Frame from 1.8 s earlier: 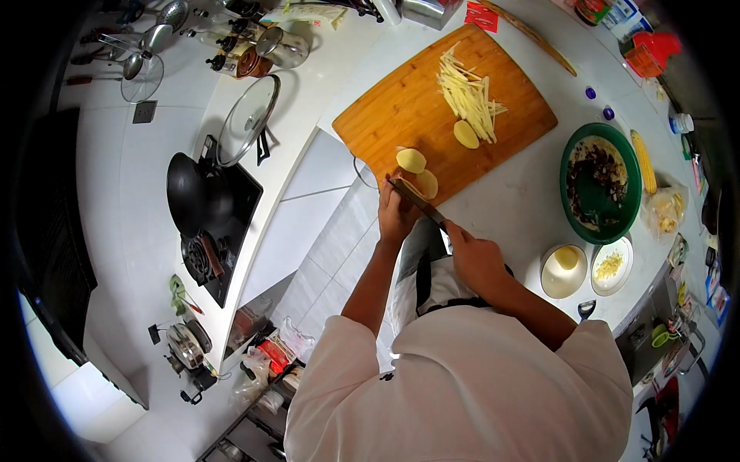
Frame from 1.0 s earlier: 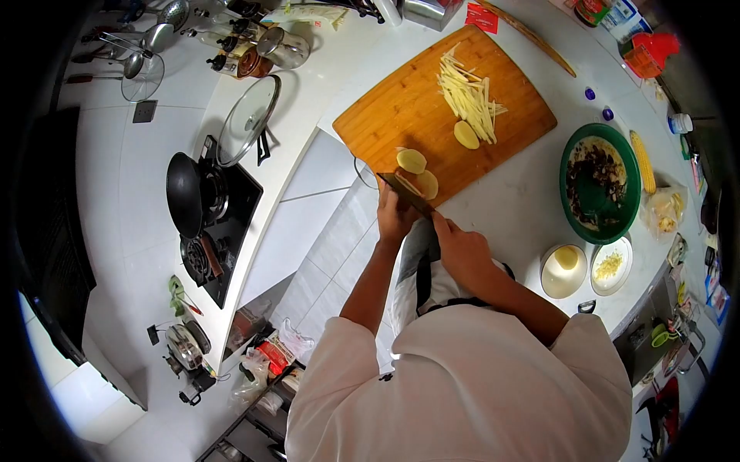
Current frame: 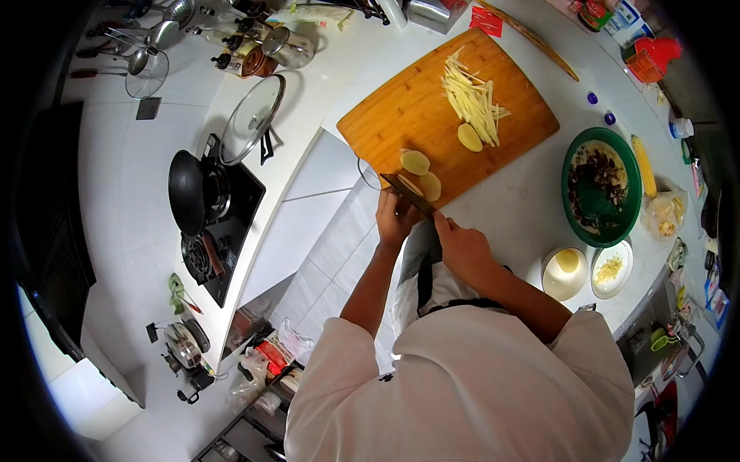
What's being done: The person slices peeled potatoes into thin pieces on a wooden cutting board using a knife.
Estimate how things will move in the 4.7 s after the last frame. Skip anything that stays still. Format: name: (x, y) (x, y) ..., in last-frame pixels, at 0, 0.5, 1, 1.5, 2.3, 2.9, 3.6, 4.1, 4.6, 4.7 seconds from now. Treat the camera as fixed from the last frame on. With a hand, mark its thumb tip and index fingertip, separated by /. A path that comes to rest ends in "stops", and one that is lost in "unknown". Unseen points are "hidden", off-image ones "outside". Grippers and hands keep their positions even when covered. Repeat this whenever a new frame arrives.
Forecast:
dark cleaver knife: (410, 195) (413, 194) (406, 206) (401, 204) (406, 199) (439, 188) (435, 198) (425, 192) (420, 195) (417, 202)
left hand: (412, 205)/(403, 190) (413, 202)/(403, 192) (414, 205)/(408, 195) (413, 203)/(400, 190) (418, 201)/(399, 183) (401, 187)/(394, 176) (393, 200)/(390, 190) (402, 192)/(391, 175) (407, 193)/(388, 174) (409, 196)/(389, 176)
right hand: (447, 240)/(441, 215) (449, 235)/(442, 212) (450, 240)/(428, 213) (447, 245)/(429, 217) (450, 245)/(436, 216) (464, 229)/(457, 198) (459, 237)/(454, 209) (448, 232)/(442, 202) (445, 235)/(438, 207) (441, 237)/(433, 210)

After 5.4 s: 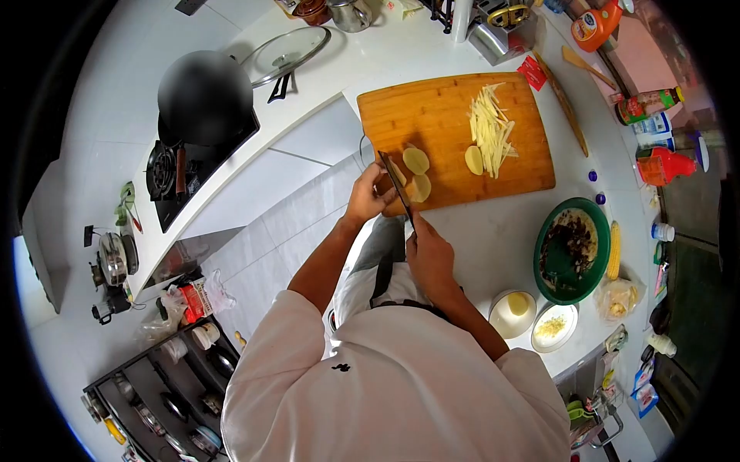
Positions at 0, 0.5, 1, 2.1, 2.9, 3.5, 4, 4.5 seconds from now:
dark cleaver knife: (398, 187) (403, 182) (405, 181) (398, 180) (400, 182) (398, 179) (404, 165) (400, 173)
right hand: (414, 237)/(416, 206) (413, 240)/(421, 208) (411, 230)/(420, 201) (411, 236)/(418, 202) (411, 243)/(418, 211) (407, 239)/(416, 206) (409, 219)/(419, 190) (409, 231)/(418, 202)

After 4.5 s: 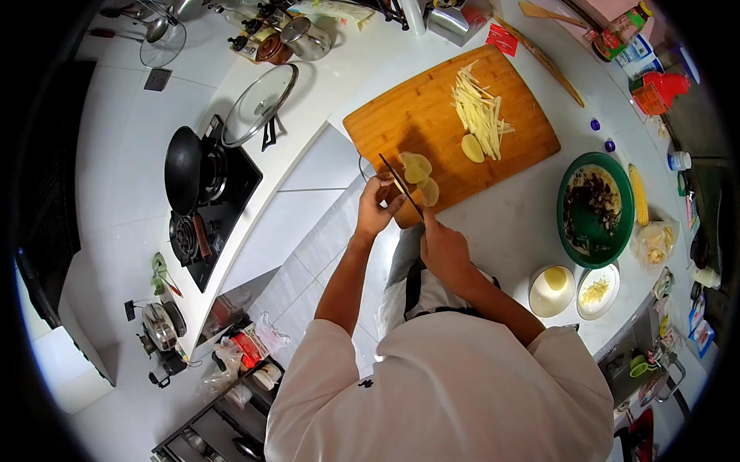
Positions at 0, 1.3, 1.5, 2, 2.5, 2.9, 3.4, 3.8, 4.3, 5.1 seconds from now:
dark cleaver knife: (401, 186) (401, 193) (401, 192) (401, 189) (409, 180) (403, 182) (401, 183) (408, 193) (409, 200) (399, 191)

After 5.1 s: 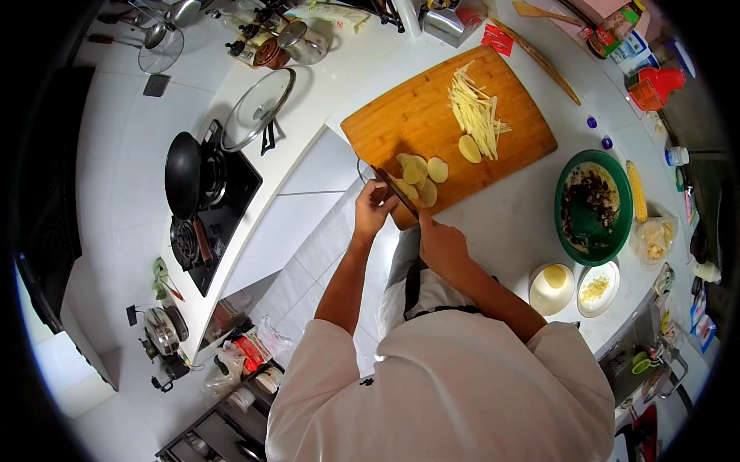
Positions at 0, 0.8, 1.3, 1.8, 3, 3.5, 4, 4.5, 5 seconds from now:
dark cleaver knife: (397, 193) (397, 191) (403, 187) (414, 186) (462, 176) (464, 183) (462, 187) (467, 184) (471, 184)
peeled potato piece: (395, 191) (396, 191) (390, 187) (390, 189) (386, 179) hidden hidden hidden hidden
small stack of potato slices: hidden hidden hidden hidden hidden (385, 178) (389, 179) (399, 175) (407, 180)
left hand: (394, 199)/(388, 188) (395, 199)/(388, 188) (392, 193)/(381, 181) (386, 194)/(384, 185) (392, 182)/(377, 172) (424, 200)/(404, 177) (386, 182)/(383, 179) (406, 177)/(392, 170) (404, 179)/(399, 176)
right hand: (426, 242)/(424, 210) (422, 236)/(421, 209) (425, 229)/(426, 204) (431, 224)/(431, 206) (468, 215)/(467, 200) (467, 220)/(468, 206) (467, 223)/(467, 212) (470, 219)/(470, 209) (473, 220)/(474, 211)

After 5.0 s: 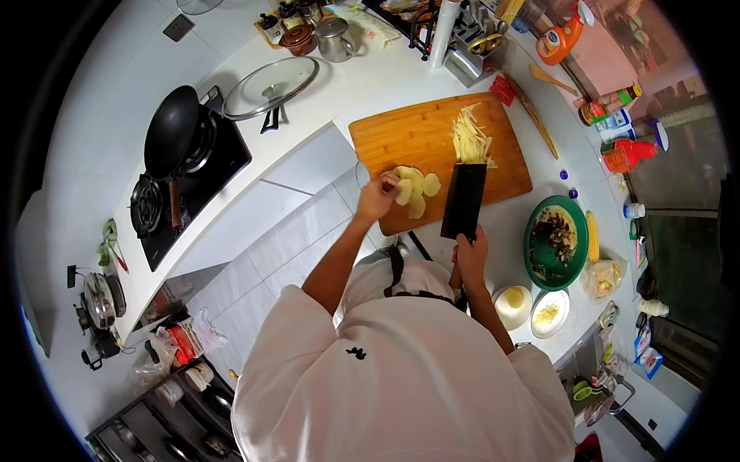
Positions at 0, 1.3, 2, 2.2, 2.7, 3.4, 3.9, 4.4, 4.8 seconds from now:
dark cleaver knife: (464, 203) (443, 218) (442, 220) (443, 222) (418, 196) (424, 123) (398, 207) (438, 177) (418, 192)
small stack of potato slices: (401, 191) (394, 183) (382, 207) (386, 201) (355, 194) (322, 172) (356, 201) (397, 195) (402, 194)
loose pile of round potato slices: (416, 187) (416, 187) (416, 187) (416, 187) (410, 175) (404, 123) (400, 135) stops
left hand: (399, 188)/(394, 186) (399, 195)/(380, 172) (385, 201)/(378, 196) (388, 195)/(382, 190) (359, 189)/(355, 184) (322, 167)/(318, 164) (350, 195)/(348, 192) (392, 192)/(384, 181) (396, 194)/(391, 181)
right hand: (461, 234)/(462, 227) (473, 230)/(471, 220) (437, 258)/(446, 237) (430, 258)/(443, 239) (383, 208)/(410, 206) (390, 126)/(415, 131) (427, 229)/(421, 212) (442, 206)/(448, 191) (425, 228)/(430, 208)

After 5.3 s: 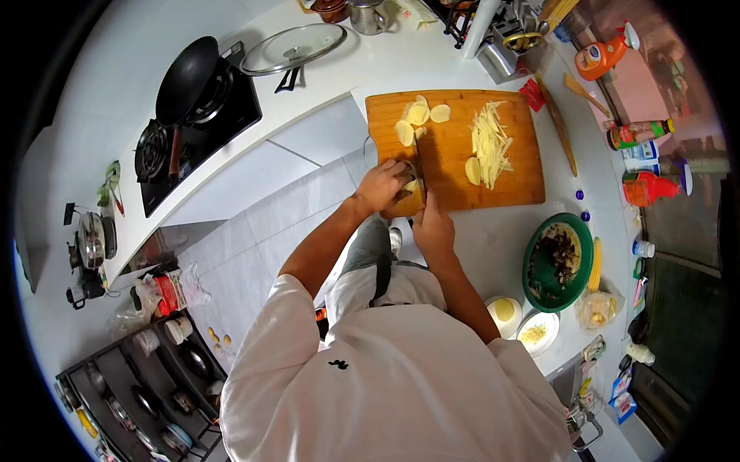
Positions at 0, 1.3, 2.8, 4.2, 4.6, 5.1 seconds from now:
left hand: (406, 195)/(411, 178) (407, 193)/(407, 182) (405, 193)/(404, 185) (398, 194)/(398, 189) stops

